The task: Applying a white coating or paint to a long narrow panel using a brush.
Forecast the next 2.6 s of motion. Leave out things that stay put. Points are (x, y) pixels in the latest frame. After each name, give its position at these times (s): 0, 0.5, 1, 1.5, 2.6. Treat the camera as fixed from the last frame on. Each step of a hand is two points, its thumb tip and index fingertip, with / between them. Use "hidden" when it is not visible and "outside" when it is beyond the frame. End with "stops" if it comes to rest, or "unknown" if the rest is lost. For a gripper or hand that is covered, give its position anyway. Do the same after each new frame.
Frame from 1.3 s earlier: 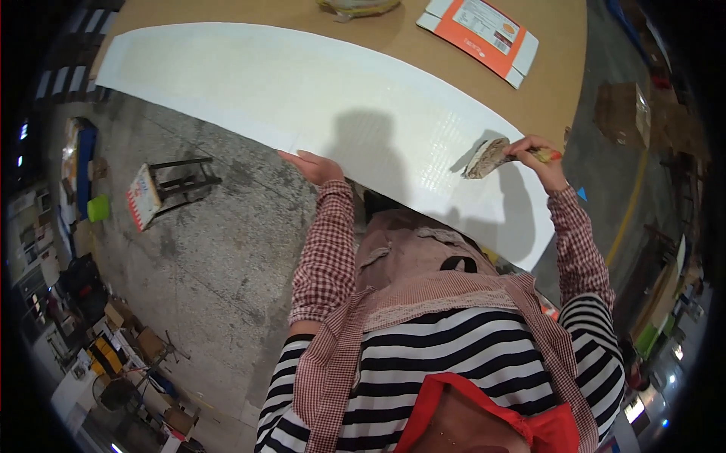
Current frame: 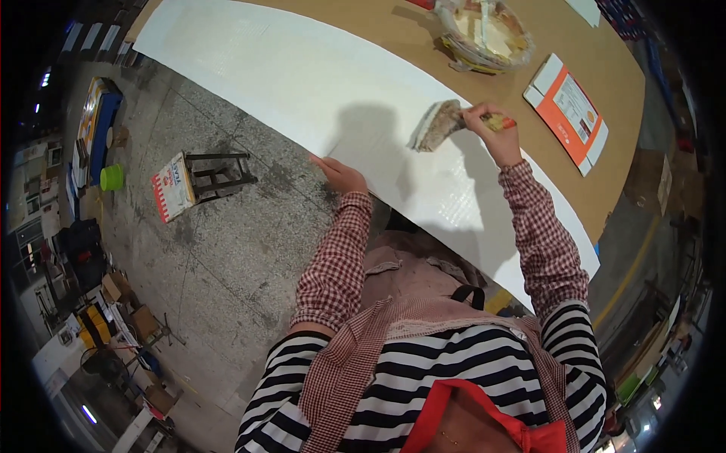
wide paint brush: (456, 121) (452, 121) (414, 95) (530, 156) (588, 242)
right hand: (466, 116)/(470, 121) (471, 120)/(474, 125) (432, 92)/(436, 97) (560, 160)/(554, 161) (610, 272)/(601, 258)

